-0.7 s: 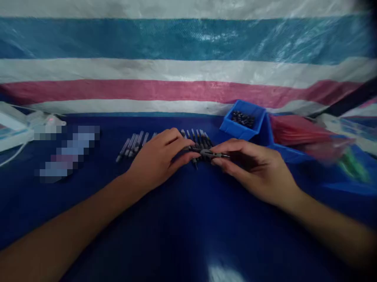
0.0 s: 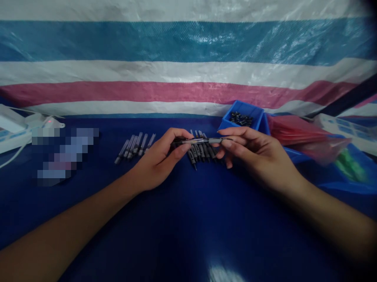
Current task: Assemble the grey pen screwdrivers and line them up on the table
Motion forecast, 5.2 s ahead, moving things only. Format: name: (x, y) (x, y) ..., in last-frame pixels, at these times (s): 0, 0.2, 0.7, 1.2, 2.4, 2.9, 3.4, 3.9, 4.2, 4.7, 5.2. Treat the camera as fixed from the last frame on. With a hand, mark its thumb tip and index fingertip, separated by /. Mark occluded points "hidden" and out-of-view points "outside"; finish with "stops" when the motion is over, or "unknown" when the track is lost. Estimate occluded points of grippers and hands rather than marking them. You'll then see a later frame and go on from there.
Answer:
grey pen with clear barrel: (203, 141) (201, 141) (197, 145) (197, 144) (197, 155) stops
left hand: (190, 145)/(192, 137) (191, 144)/(192, 139) (194, 149)/(193, 142) (193, 148)/(194, 142) (194, 161)/(202, 152) (195, 158)/(198, 145) (196, 162)/(198, 156) (196, 161)/(199, 155) (194, 158)/(197, 152) (194, 160)/(198, 153) (197, 161)/(200, 155)
right hand: (222, 141)/(218, 136) (222, 143)/(222, 137) (226, 138)/(219, 133) (221, 142)/(215, 142) (216, 153)/(216, 159) (212, 161)/(212, 154) (213, 154)/(216, 171) (212, 157)/(216, 172) (211, 161)/(209, 149) (212, 164)/(208, 153) (210, 165)/(209, 155)

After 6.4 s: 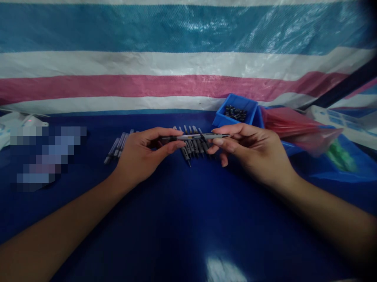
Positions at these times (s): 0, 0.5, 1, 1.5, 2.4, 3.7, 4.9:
grey pen with clear barrel: (196, 137) (189, 139) (165, 145) (160, 145) (160, 141) (161, 142) (159, 147)
left hand: (184, 144)/(181, 134) (182, 140)/(178, 123) (169, 125)/(166, 112) (163, 120)/(160, 112) (164, 118)/(161, 107) (160, 118)/(160, 109) (167, 119)/(160, 114)
right hand: (213, 139)/(212, 134) (204, 152)/(209, 154) (203, 151)/(203, 163) (203, 150)/(203, 163) (202, 151)/(203, 165) (204, 150)/(200, 165) (203, 151)/(200, 165)

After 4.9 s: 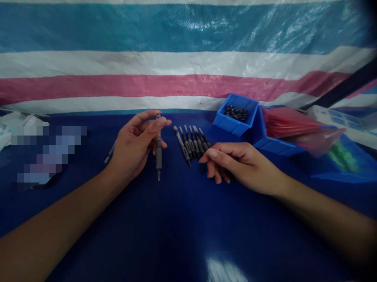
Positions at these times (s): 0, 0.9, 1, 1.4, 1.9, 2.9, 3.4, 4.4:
grey pen with clear barrel: (159, 147) (160, 149) (161, 148) (164, 141) (163, 145) (157, 150) (165, 149) (183, 181)
left hand: (167, 119)/(161, 114) (171, 124)/(159, 114) (173, 125)/(159, 115) (164, 118)/(160, 107) (167, 119)/(159, 113) (172, 121)/(161, 111) (169, 119)/(167, 114) (195, 174)/(201, 166)
right hand: (204, 151)/(200, 165) (204, 151)/(200, 166) (204, 151)/(200, 165) (204, 151)/(201, 166) (204, 152)/(200, 166) (204, 153)/(200, 166) (203, 154)/(200, 167) (205, 154)/(209, 173)

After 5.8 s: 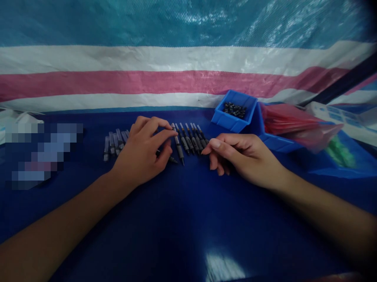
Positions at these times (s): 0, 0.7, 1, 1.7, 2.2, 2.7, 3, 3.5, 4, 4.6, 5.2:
grey pen with clear barrel: (169, 157) hidden hidden (168, 154) (165, 152) (165, 145) (163, 143) stops
grey pen with clear barrel: (178, 145) (179, 146) (178, 145) (172, 144) (170, 143) stops
clear pen barrel: hidden hidden hidden hidden hidden hidden hidden (138, 150) (137, 148) (135, 146) (134, 142)
left hand: (169, 143)/(179, 137) (181, 152)/(184, 149) (184, 156)/(185, 152) (187, 165)/(179, 149) (181, 168)/(176, 159) (179, 165)/(179, 155) (148, 123)/(139, 129) (141, 130)/(130, 139) (141, 123)/(126, 136) (134, 124)/(121, 136) (137, 115)/(114, 139)
right hand: (207, 140)/(203, 156) (205, 145)/(203, 159) (205, 145)/(204, 158) (204, 147)/(203, 160) (203, 147)/(203, 160) (205, 146)/(204, 160) (209, 140)/(207, 154) stops

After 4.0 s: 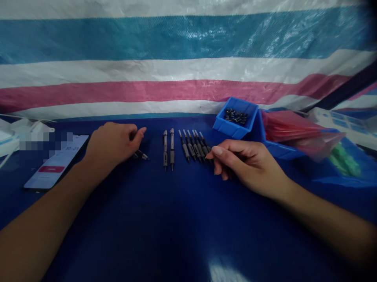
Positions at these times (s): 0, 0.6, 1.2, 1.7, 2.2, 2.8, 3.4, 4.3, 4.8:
clear pen barrel: (141, 154) (138, 152) (138, 149) (153, 160) (176, 182) (169, 143) (160, 133) (165, 138) (161, 137)
grey pen grip section with refill: (206, 145) (206, 145) (206, 145) (206, 145) (206, 145) (206, 145) (208, 148) (213, 145) (216, 132)
left hand: (145, 130)/(130, 143) (138, 131)/(126, 143) (141, 123)/(120, 146) (148, 122)/(140, 153) (176, 146)/(174, 170) (175, 141)/(182, 149) (166, 131)/(166, 132) (173, 141)/(172, 137) (165, 139)/(171, 130)
right hand: (210, 150)/(209, 164) (210, 151)/(210, 163) (211, 149)/(210, 163) (204, 163)/(200, 167) (193, 206)/(183, 202) (204, 179)/(192, 172) (215, 144)/(209, 145) (219, 149)/(211, 148) (220, 133)/(221, 132)

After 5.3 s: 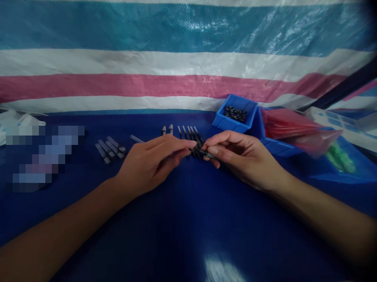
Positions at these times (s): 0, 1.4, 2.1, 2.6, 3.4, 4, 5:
clear pen barrel: hidden (166, 130) (171, 144) (169, 144) (167, 143) (166, 137) (169, 143)
grey pen grip section with refill: (204, 153) (219, 122) (207, 139) (207, 137) (201, 143) (205, 137) (206, 144)
left hand: (183, 152)/(199, 149) (174, 136)/(182, 121) (181, 147)/(189, 145) (184, 145)/(188, 145) (184, 145)/(177, 135) (183, 140)/(184, 132) (186, 148)/(187, 138)
right hand: (208, 150)/(207, 146) (226, 129)/(223, 124) (219, 133)/(214, 133) (217, 134)/(216, 132) (210, 148)/(208, 142) (215, 143)/(219, 136) (215, 140)/(214, 156)

